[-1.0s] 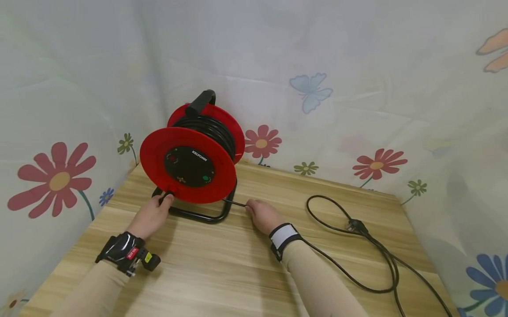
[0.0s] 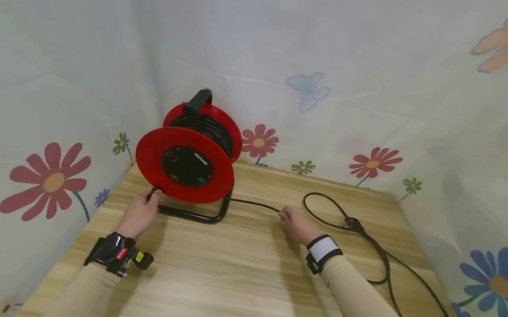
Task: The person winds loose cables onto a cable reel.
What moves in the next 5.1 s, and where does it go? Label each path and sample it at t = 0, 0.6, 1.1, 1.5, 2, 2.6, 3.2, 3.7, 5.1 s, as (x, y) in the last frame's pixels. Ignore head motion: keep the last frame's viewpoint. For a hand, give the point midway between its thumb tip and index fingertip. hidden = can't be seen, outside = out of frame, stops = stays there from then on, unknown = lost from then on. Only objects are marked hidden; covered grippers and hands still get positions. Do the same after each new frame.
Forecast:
black power cable with plug: (317, 220) (330, 221) (333, 224) (332, 225) (328, 227) (319, 225) (312, 226) (304, 224) (286, 223)
left hand: (165, 197) (165, 197) (166, 197) (167, 195) (166, 196) (157, 186) (153, 179) (149, 171) (158, 152)
right hand: (283, 214) (331, 224) (338, 228) (336, 228) (331, 231) (322, 229) (314, 228) (306, 227) (286, 224)

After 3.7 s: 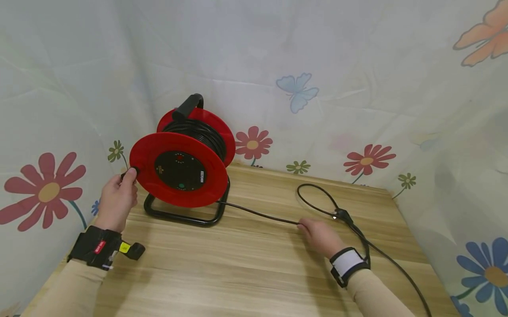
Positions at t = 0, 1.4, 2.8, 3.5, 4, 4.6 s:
black power cable with plug: (300, 224) (282, 223) (265, 222) (256, 221) (250, 219) (265, 226)
left hand: (143, 177) (151, 157) (168, 153) (180, 152) (188, 157) (194, 159)
right hand: (302, 226) (282, 224) (265, 223) (258, 222) (252, 220) (263, 226)

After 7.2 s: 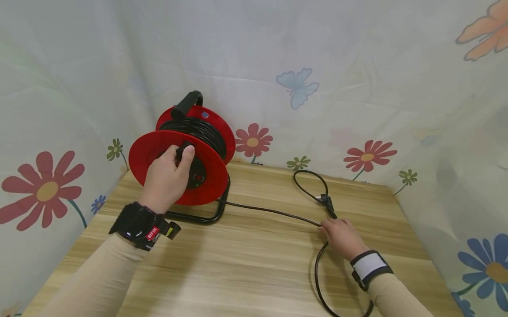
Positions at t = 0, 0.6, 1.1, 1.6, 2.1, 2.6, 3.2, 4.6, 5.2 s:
black power cable with plug: (321, 226) (313, 225) (304, 224) (294, 222) (287, 220) (279, 219) (271, 217) (266, 221) (283, 226)
left hand: (194, 158) (208, 165) (217, 171) (224, 183) (225, 190) (224, 198) (221, 204) (217, 208) (217, 207)
right hand: (322, 228) (312, 226) (305, 225) (295, 224) (289, 222) (282, 221) (273, 219) (268, 220) (285, 218)

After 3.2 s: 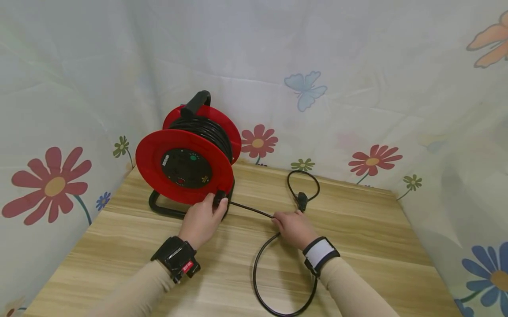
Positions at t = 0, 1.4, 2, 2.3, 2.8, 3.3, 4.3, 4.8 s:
black power cable with plug: (275, 218) (270, 223) (287, 228) (305, 228) (343, 234) (363, 229) (312, 226) (321, 220)
right hand: (277, 220) (272, 222) (289, 219) (311, 216) (357, 241) (378, 243) (312, 223) (322, 222)

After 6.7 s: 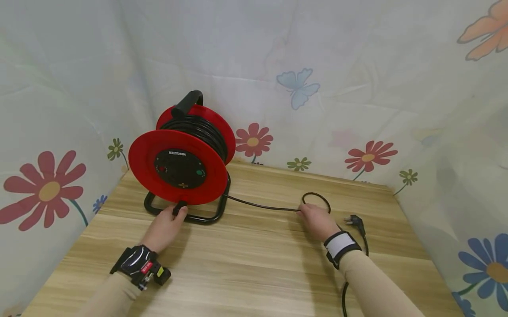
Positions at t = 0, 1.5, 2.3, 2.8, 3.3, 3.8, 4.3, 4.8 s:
black power cable with plug: (301, 210) (270, 207) (256, 204) (247, 202) (243, 196) (239, 194) (259, 210) (296, 201)
left hand: (190, 212) (157, 196) (143, 180) (140, 171) (140, 161) (144, 157) stops
right hand: (300, 212) (271, 207) (255, 205) (245, 204) (239, 202) (235, 202) (264, 211) (294, 200)

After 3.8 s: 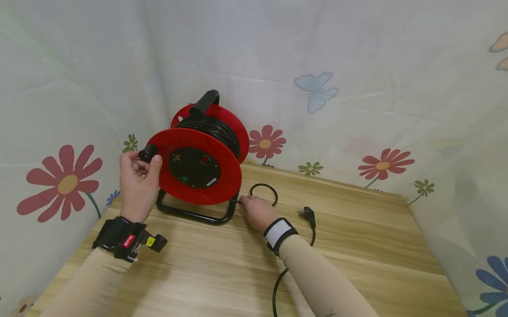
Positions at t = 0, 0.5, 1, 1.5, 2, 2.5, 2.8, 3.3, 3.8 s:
black power cable with plug: (250, 196) (269, 213) (309, 206) (358, 232) (361, 239) (361, 238) (355, 235) (349, 232) (344, 229)
left hand: (159, 155) (159, 153) (158, 153) (159, 153) (161, 153) (163, 150) (172, 147) (186, 144) (203, 150)
right hand: (245, 204) (275, 215) (307, 206) (374, 237) (379, 245) (376, 243) (370, 240) (364, 237) (356, 232)

